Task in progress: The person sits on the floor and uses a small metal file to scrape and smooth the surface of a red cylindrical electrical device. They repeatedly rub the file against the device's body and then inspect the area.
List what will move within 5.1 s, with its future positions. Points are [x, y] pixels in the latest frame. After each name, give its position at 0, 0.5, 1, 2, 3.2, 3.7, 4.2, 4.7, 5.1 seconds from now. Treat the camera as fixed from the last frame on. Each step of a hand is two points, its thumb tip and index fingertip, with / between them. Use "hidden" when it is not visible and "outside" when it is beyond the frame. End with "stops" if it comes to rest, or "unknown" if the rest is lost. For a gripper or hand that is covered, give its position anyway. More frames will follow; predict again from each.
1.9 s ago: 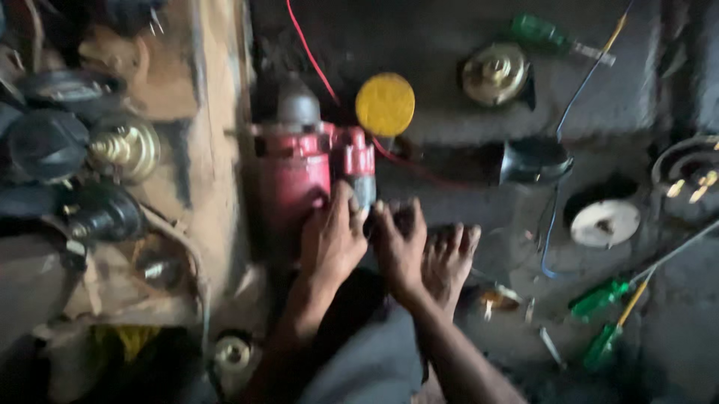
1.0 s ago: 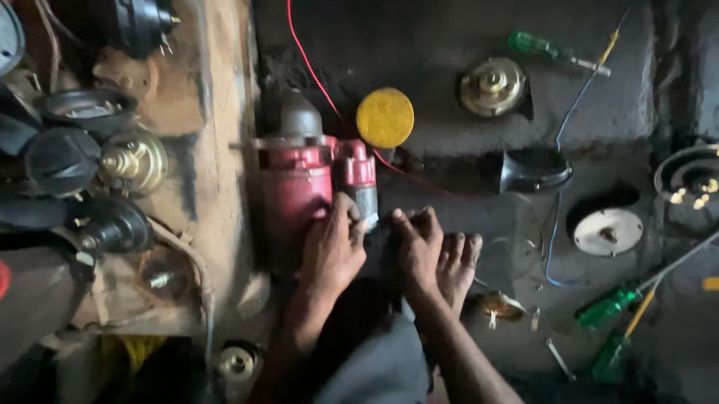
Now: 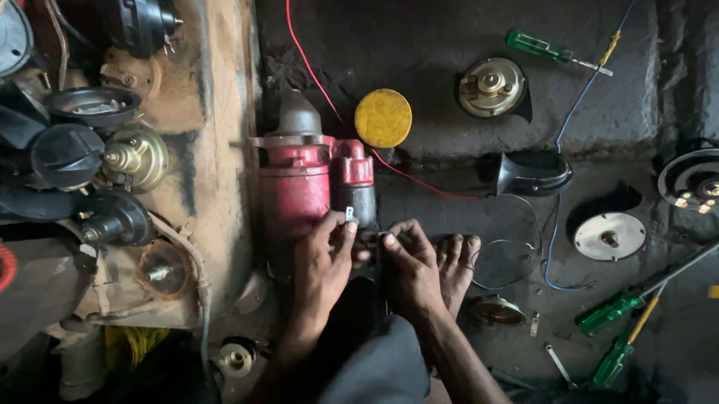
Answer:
bent silver metal contact strip: [349, 214] [356, 223] [357, 218] [364, 226] stops
dark grey sandpaper strip: [380, 269] [395, 256] [401, 261] hidden hidden hidden hidden hidden hidden
right hand: [388, 234]/[390, 235] [403, 210]/[403, 213] [404, 207]/[402, 211] [370, 227]/[385, 233] [379, 222]/[392, 231] stops

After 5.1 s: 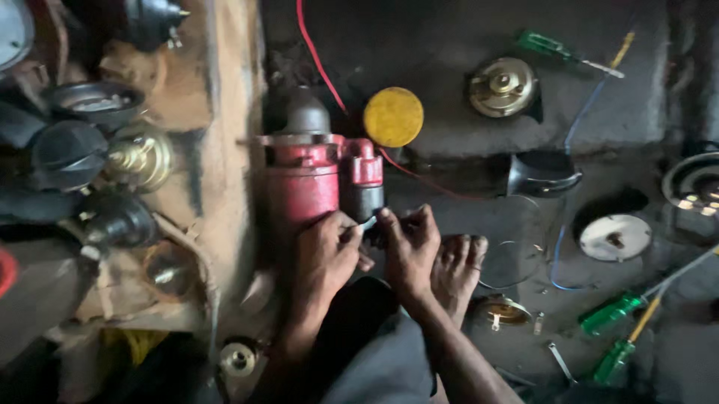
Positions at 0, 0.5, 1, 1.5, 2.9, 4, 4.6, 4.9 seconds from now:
right hand: [384, 217]/[399, 228] [383, 217]/[395, 228] [383, 216]/[395, 224] [420, 214]/[425, 222] [382, 216]/[391, 222] [384, 217]/[393, 218] [382, 221]/[394, 226] [381, 217]/[393, 220]

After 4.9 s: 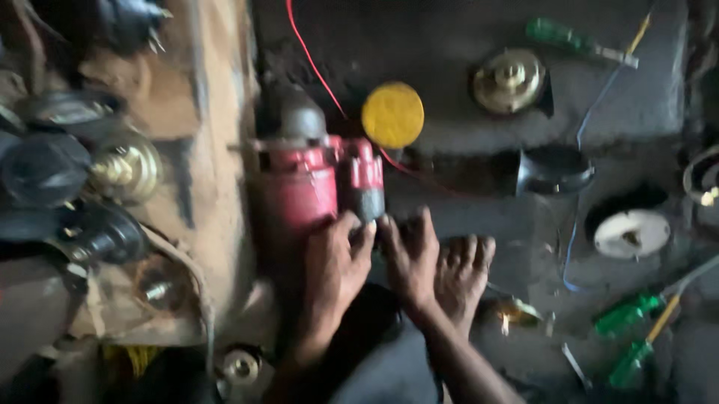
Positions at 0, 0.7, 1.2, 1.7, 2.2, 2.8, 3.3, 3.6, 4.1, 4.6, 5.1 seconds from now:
left hand: [372, 227]/[358, 232] [375, 222]/[359, 233] [363, 225]/[361, 239] [362, 236]/[362, 213] [365, 237]/[362, 237] stops
right hand: [384, 218]/[396, 220] [388, 221]/[398, 227] [436, 225]/[428, 226] [428, 223]/[424, 224] [391, 225]/[399, 227] [379, 228]/[394, 233] stops

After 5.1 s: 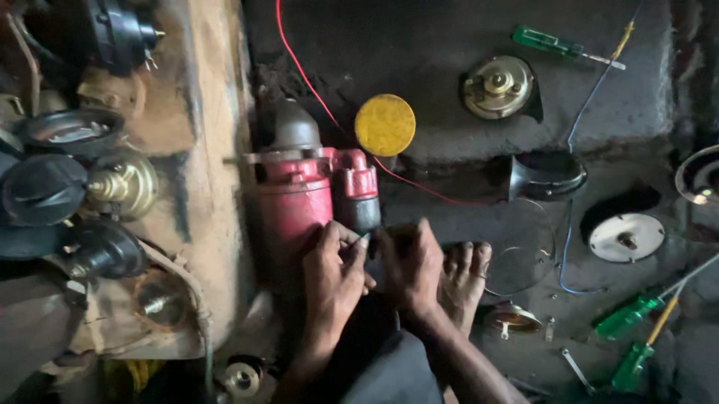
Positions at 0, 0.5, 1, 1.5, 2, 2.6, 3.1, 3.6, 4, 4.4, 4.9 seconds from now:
bent silver metal contact strip: [365, 237] [368, 235] [372, 234] [399, 247] [432, 263] [461, 285] [468, 306] [493, 304] [559, 306] stops
dark grey sandpaper strip: hidden hidden [432, 293] [491, 303] [489, 304] outside outside outside outside [706, 318] [439, 313]
left hand: [365, 239]/[357, 244] [365, 238]/[357, 245] [363, 240]/[357, 245] [376, 250]/[376, 249] [393, 256]/[392, 254] [410, 266]/[408, 260] [421, 274]/[422, 265] [465, 270]/[461, 265] [509, 283]/[515, 263] [457, 255]/[471, 242] [427, 272]/[434, 261]
right hand: [377, 236]/[393, 238] [379, 235]/[394, 239] [448, 234]/[452, 243] [542, 248]/[500, 245] [463, 312]/[449, 287] outside [668, 353]/[688, 344] [562, 337]/[563, 330] outside [665, 326]/[669, 324] [452, 287]/[449, 270]

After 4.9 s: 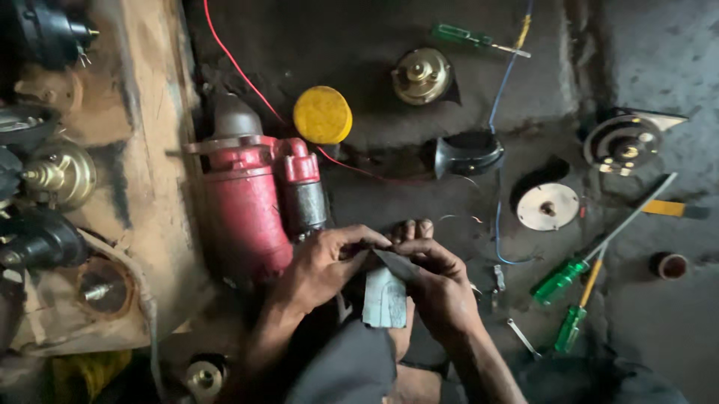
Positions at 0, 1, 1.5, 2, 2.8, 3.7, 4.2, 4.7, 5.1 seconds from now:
dark grey sandpaper strip: [386, 290] [348, 198] [312, 219] [331, 231] [315, 226] [309, 233] [298, 246] [304, 241] [313, 235]
left hand: [377, 254]/[384, 245] [305, 217]/[298, 205] [316, 222]/[305, 207] [319, 234]/[319, 203] [338, 253]/[312, 211] [303, 226]/[279, 190] [295, 218]/[272, 197] [294, 217]/[273, 202] [308, 219]/[286, 207]
right hand: [404, 269]/[400, 253] [370, 225]/[368, 216] [331, 248]/[322, 228] [348, 235]/[356, 215] [370, 246]/[369, 226] [330, 237]/[325, 218] [498, 329]/[504, 320] [502, 317]/[506, 306] [437, 271]/[437, 262]

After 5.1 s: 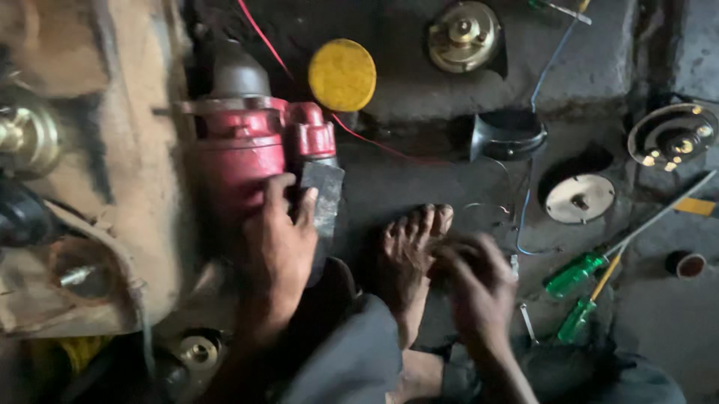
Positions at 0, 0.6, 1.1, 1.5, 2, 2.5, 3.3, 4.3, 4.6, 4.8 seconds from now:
dark grey sandpaper strip: [320, 213] [326, 215] [328, 237] stops
left hand: [313, 193]/[289, 179] [318, 190]/[300, 191] [322, 183]/[304, 185] [324, 183]/[307, 183] [323, 184]/[306, 181] [324, 181]/[309, 175] [323, 182]/[311, 183] [322, 183]/[309, 178] [321, 183]/[308, 177] [322, 182]/[307, 183]
right hand: [447, 256]/[448, 246] [340, 192]/[356, 188] [339, 197]/[360, 197] [339, 190]/[355, 184] [339, 183]/[354, 179] [340, 176]/[354, 168] [336, 187]/[350, 182] [339, 180]/[363, 182] [338, 187]/[347, 181] [333, 192]/[350, 187]

